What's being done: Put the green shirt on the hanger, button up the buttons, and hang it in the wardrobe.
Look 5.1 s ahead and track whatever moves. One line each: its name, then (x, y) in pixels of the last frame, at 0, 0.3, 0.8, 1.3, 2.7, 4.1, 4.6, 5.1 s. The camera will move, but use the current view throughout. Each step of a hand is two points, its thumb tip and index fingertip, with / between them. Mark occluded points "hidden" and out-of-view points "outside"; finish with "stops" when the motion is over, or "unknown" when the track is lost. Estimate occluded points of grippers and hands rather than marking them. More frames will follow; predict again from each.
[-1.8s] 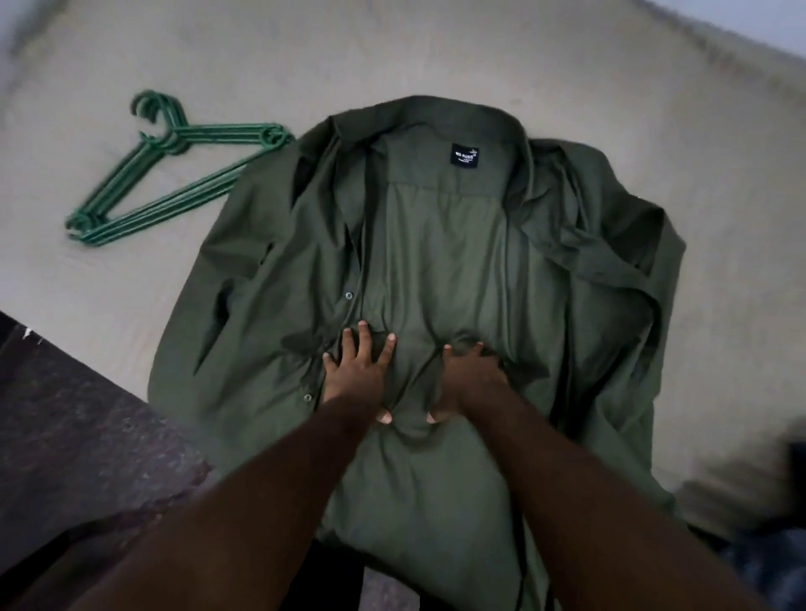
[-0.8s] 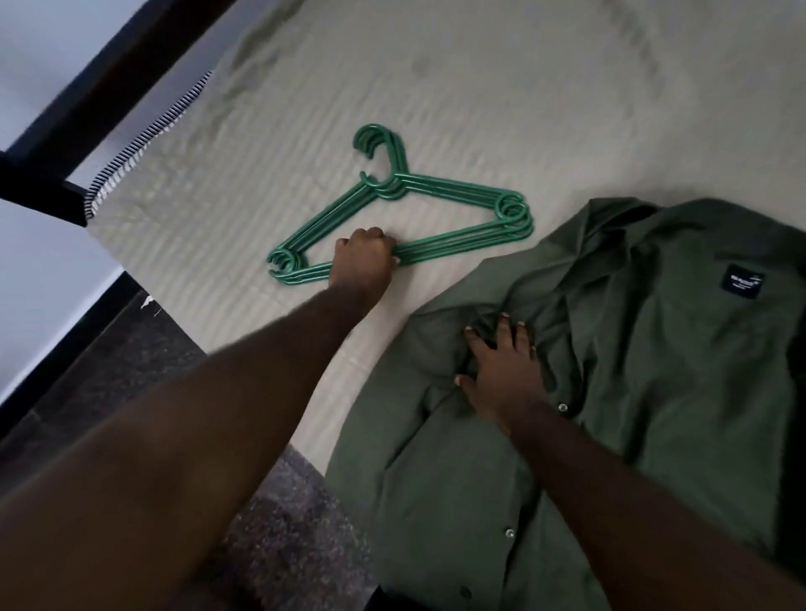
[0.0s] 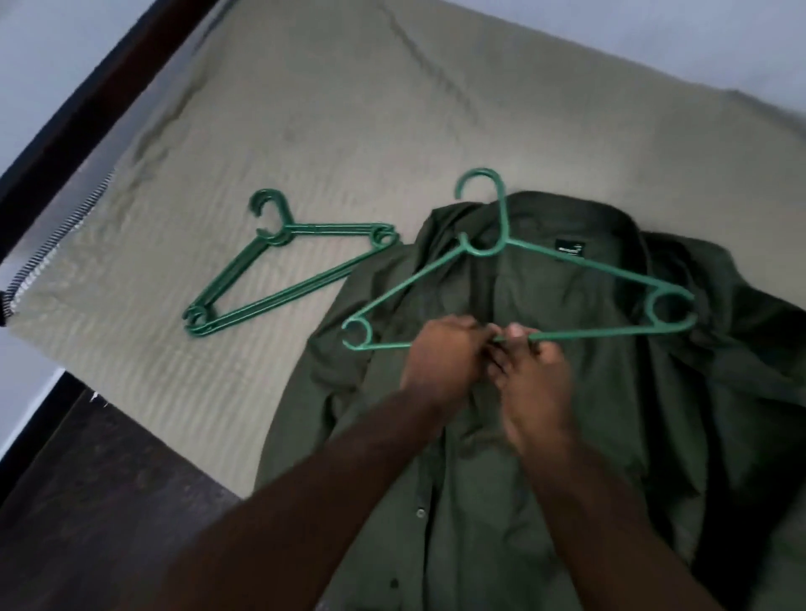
green button-up shirt: (529, 428) (559, 424) (565, 393) (545, 393) (520, 401) stops
green plastic hanger: (504, 283) (673, 275) (613, 241) (547, 262) (557, 260) stops
left hand: (483, 354)/(483, 349) (506, 294)/(492, 289) (521, 245)/(513, 250) (528, 318)/(513, 298) (526, 278)/(525, 271) (545, 291)/(542, 294) (542, 290)/(545, 295) (542, 289)/(550, 290)
right hand: (506, 325)/(504, 325) (665, 322)/(667, 327) (605, 284)/(608, 283) (625, 328)/(625, 325) (551, 285)/(551, 316) (550, 302)/(547, 300) (552, 302)/(550, 300) (545, 298)/(550, 301)

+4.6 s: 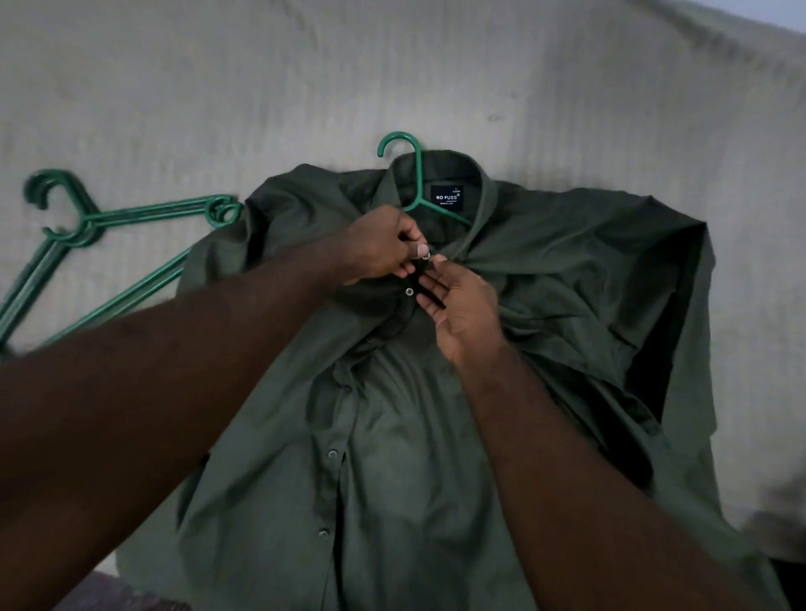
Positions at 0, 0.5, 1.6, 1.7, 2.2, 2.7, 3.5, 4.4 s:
left hand: (422, 248)/(424, 254) (420, 247)/(426, 248) (426, 232)/(422, 210) (409, 227)/(400, 208) (363, 335)/(366, 322) (410, 318)/(410, 305) (411, 317)/(412, 319) (409, 318)/(413, 320)
right hand: (434, 260)/(430, 260) (424, 258)/(428, 262) (441, 252)/(439, 253) (456, 258)/(451, 255) (490, 333)/(496, 331) (427, 333)/(445, 309) (411, 323)/(418, 325) (415, 323)/(417, 325)

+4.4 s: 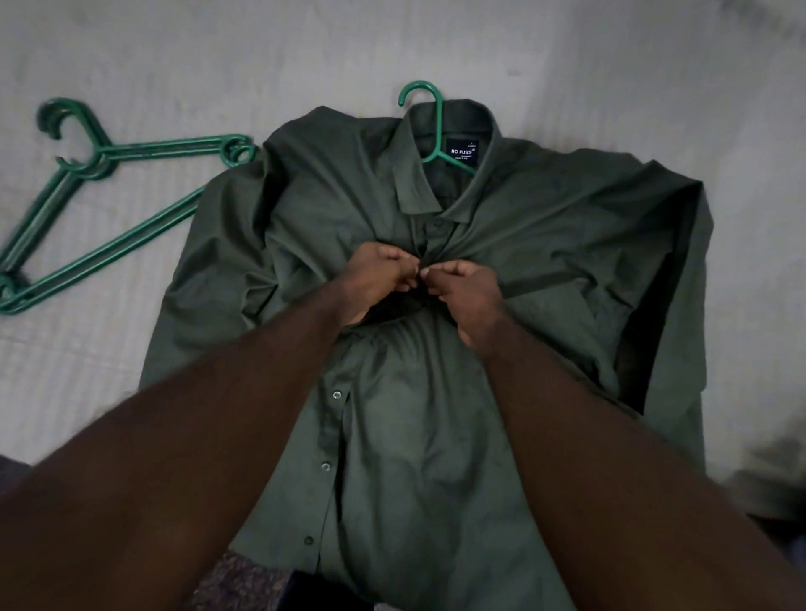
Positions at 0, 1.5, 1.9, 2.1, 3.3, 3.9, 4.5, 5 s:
left hand: (418, 269)/(422, 270) (379, 322)/(379, 321) (383, 351)/(385, 343) (389, 342)/(386, 326) (391, 342)/(390, 348) (393, 333)/(389, 353) (395, 337)/(389, 355) (392, 333)/(389, 326)
right hand: (424, 275)/(426, 275) (486, 343)/(485, 330) (432, 370)/(447, 347) (438, 347)/(445, 336) (399, 346)/(403, 348) (404, 348)/(404, 349) (403, 350)/(402, 355) (420, 348)/(412, 353)

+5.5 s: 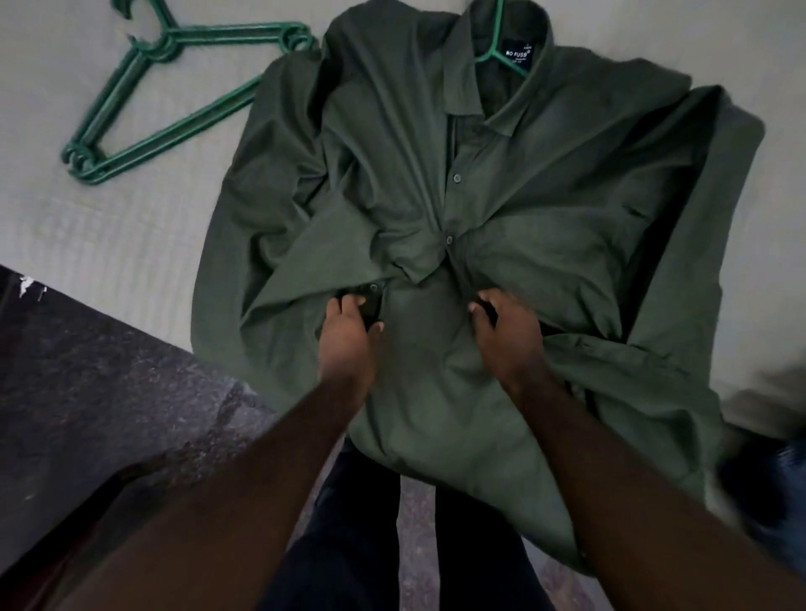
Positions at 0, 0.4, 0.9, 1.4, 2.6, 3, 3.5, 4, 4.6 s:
green button-up shirt: (453, 246) (458, 248) (456, 241) (452, 241) (442, 243) (439, 244) (438, 245) (436, 246) (435, 256)
left hand: (379, 325)/(360, 305) (351, 338)/(343, 315) (358, 394)/(355, 392) (405, 302)/(407, 298) (402, 302)/(407, 302) (402, 303)/(408, 300) (414, 295)/(411, 303) (414, 301)/(411, 298) (371, 334)/(378, 326)
right hand: (473, 307)/(480, 299) (471, 306)/(475, 302) (464, 306)/(471, 306) (447, 308)/(456, 313) (415, 307)/(416, 310) (420, 300)/(412, 307) (411, 305)/(416, 318) (424, 303)/(428, 307) (445, 367)/(450, 354)

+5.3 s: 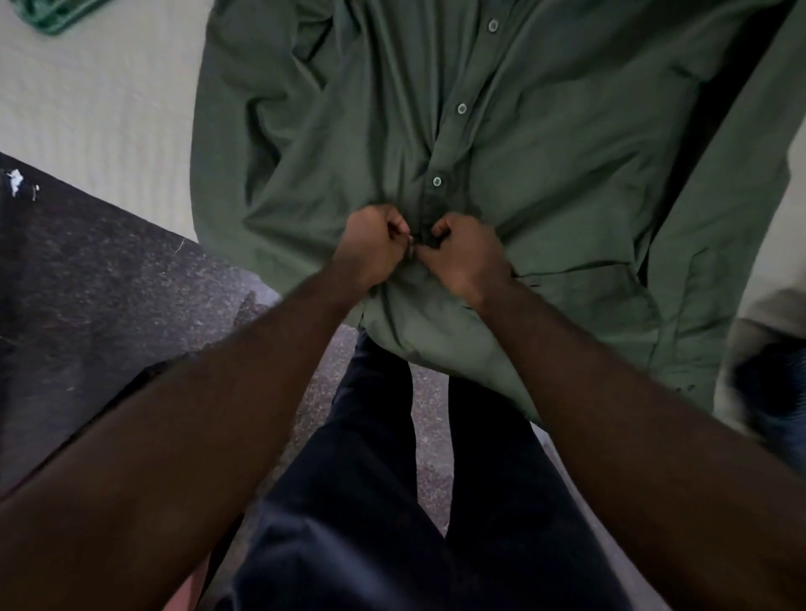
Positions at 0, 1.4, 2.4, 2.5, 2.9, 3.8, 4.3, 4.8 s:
green button-up shirt: (460, 139) (457, 133) (452, 143) (454, 144) (456, 142) (453, 152) (446, 182) (458, 208)
left hand: (402, 235)/(401, 234) (402, 243)/(404, 240) (401, 240)/(405, 240) (409, 233)/(407, 242) (408, 233)/(402, 235) (349, 289)/(340, 271) (281, 355)/(298, 330) (375, 381)/(376, 377)
right hand: (413, 246)/(429, 235) (410, 245)/(417, 253) (417, 252)/(414, 252) (414, 246)/(416, 253) (418, 245)/(417, 256) (460, 295)/(470, 290) (484, 386)/(490, 370) (412, 401)/(427, 383)

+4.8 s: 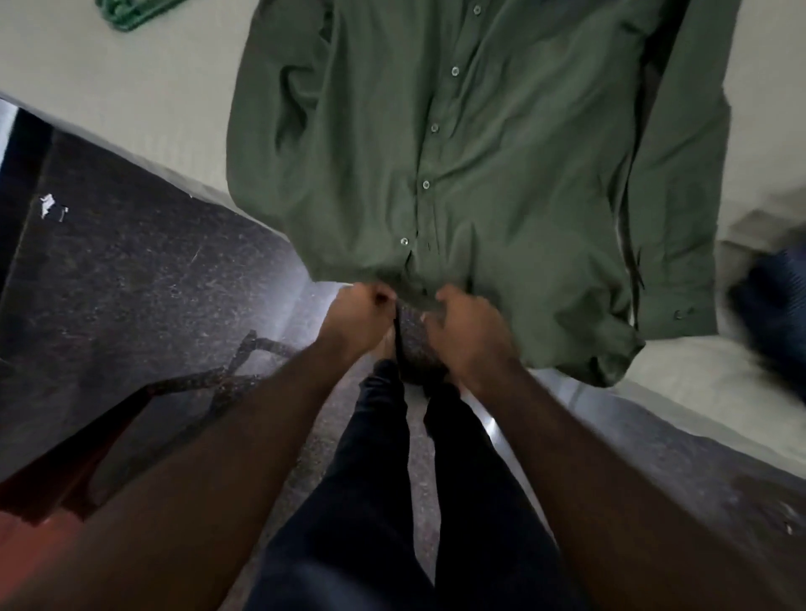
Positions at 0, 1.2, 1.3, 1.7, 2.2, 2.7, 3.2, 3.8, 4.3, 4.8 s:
left hand: (390, 301)/(390, 308) (401, 238)/(397, 242) (399, 237)/(397, 241) (402, 239)/(399, 242) (402, 243)/(401, 240) (406, 247)/(409, 242) (408, 247)/(412, 244) (418, 241)/(415, 246) (424, 218)/(418, 226) (414, 234)/(411, 220)
right hand: (427, 312)/(439, 303) (417, 244)/(448, 237) (416, 241)/(449, 235) (438, 236)/(439, 249) (422, 248)/(429, 256) (421, 245)/(423, 248) (420, 249)/(425, 247) (417, 252)/(423, 253) (434, 230)/(437, 228) (430, 251)/(438, 249)

